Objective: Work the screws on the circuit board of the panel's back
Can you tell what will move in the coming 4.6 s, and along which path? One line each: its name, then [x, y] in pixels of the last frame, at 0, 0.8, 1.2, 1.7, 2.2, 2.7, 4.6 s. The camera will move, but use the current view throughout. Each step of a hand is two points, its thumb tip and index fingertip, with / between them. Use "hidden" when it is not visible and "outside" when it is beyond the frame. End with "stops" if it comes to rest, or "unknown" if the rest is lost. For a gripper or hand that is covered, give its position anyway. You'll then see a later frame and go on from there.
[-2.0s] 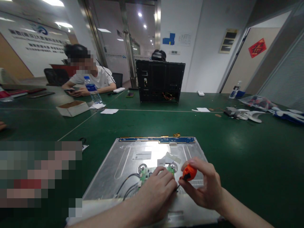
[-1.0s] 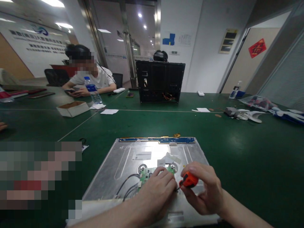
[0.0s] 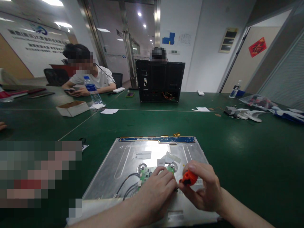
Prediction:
orange and black screwdriver: [189, 178] [192, 178] [193, 177] [206, 165] [202, 177] [201, 184] [247, 150]
silver metal display panel: [150, 174] [150, 174] [150, 174] [150, 174] [152, 178] [151, 179] [254, 160]
left hand: [170, 194]/[179, 189] [172, 192]/[178, 190] [172, 192]/[179, 191] [175, 193]/[178, 176] [107, 175]/[107, 168] [101, 175]/[104, 173] [229, 182]/[208, 155]
right hand: [186, 183]/[187, 168] [191, 183]/[193, 168] [191, 182]/[195, 168] [201, 169]/[208, 156] [202, 177]/[197, 176] [201, 186]/[192, 174] [237, 148]/[243, 151]

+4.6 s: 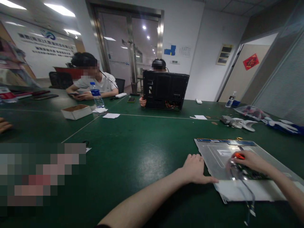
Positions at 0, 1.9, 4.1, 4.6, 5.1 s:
orange and black screwdriver: [239, 156] hidden [270, 159] [259, 161] [248, 163]
silver metal display panel: [243, 165] [249, 163] [277, 150] [268, 153] [258, 155]
left hand: [221, 185]/[204, 161] [226, 187]/[208, 159] [181, 211]/[183, 195] [180, 211]/[182, 192] [181, 211]/[183, 192]

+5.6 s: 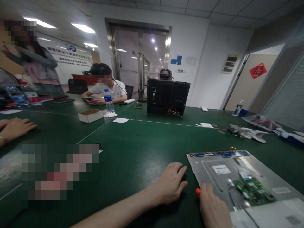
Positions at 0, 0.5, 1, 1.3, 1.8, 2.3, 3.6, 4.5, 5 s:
orange and black screwdriver: [198, 192] [182, 191] [208, 197] [249, 184] [247, 203] [240, 212] [200, 187] [184, 170] [173, 167]
silver metal display panel: [245, 184] [233, 185] [208, 183] [193, 182] [181, 184] [174, 187] [176, 188] stops
left hand: [187, 185]/[188, 169] [194, 169]/[186, 155] [170, 169]/[168, 155] [156, 168]/[155, 154] [152, 162]/[147, 153] [143, 162]/[140, 154] [144, 187]/[144, 188] [158, 168]/[158, 172] [158, 172]/[161, 171]
right hand: [204, 190]/[201, 195] [190, 193]/[183, 192] [203, 190]/[200, 187] [240, 178]/[239, 178] [238, 197]/[239, 205] [232, 206]/[235, 212] [200, 191]/[194, 192] [184, 172]/[181, 175] [172, 170]/[168, 169]

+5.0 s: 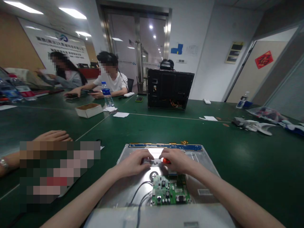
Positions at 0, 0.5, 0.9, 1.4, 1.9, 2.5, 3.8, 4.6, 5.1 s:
orange and black screwdriver: [166, 161] [191, 193] [192, 191] [193, 177] [193, 182] [191, 181] [205, 160] [204, 162] [203, 162]
green circuit board: [171, 189] [170, 189] [170, 189] [171, 172] [170, 189] stops
left hand: [150, 166]/[154, 165] [149, 174]/[152, 175] [149, 177]/[153, 176] [155, 173]/[153, 179] [154, 175]/[155, 177] [151, 179]/[154, 177] [147, 163]/[146, 166] [153, 176]/[152, 178] [151, 174]/[152, 178]
right hand: [165, 164]/[161, 162] [187, 193]/[176, 179] [186, 190]/[178, 179] [185, 174]/[181, 175] [189, 184]/[178, 179] [187, 202]/[178, 177] [207, 144]/[201, 156] [204, 146]/[199, 157] [203, 147]/[198, 157]

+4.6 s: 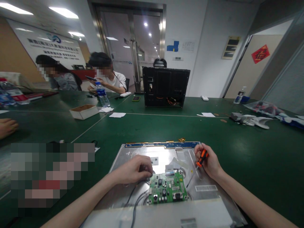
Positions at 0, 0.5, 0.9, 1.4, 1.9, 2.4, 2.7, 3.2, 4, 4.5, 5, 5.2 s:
orange and black screwdriver: [202, 158] [201, 158] [203, 158] [183, 143] [170, 142] [161, 145] [158, 147] [155, 152] [155, 153] [154, 155] stops
right hand: [201, 143]/[197, 153] [201, 143]/[196, 154] [202, 142]/[198, 153] [184, 128]/[181, 140] [157, 149]/[164, 148] [153, 152]/[158, 147] [152, 156]/[154, 149] [149, 161]/[150, 155] [152, 160]/[146, 153] [154, 162]/[145, 153] [150, 162]/[149, 156] [154, 162]/[147, 156]

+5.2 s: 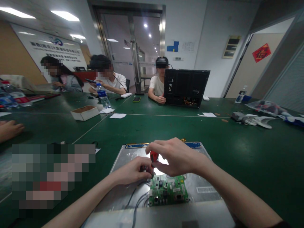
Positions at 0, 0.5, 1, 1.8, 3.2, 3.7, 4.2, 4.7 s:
right hand: [154, 163]/[147, 158] [155, 160]/[145, 152] [151, 163]/[144, 152] [152, 164]/[149, 155] [156, 161]/[150, 152] stops

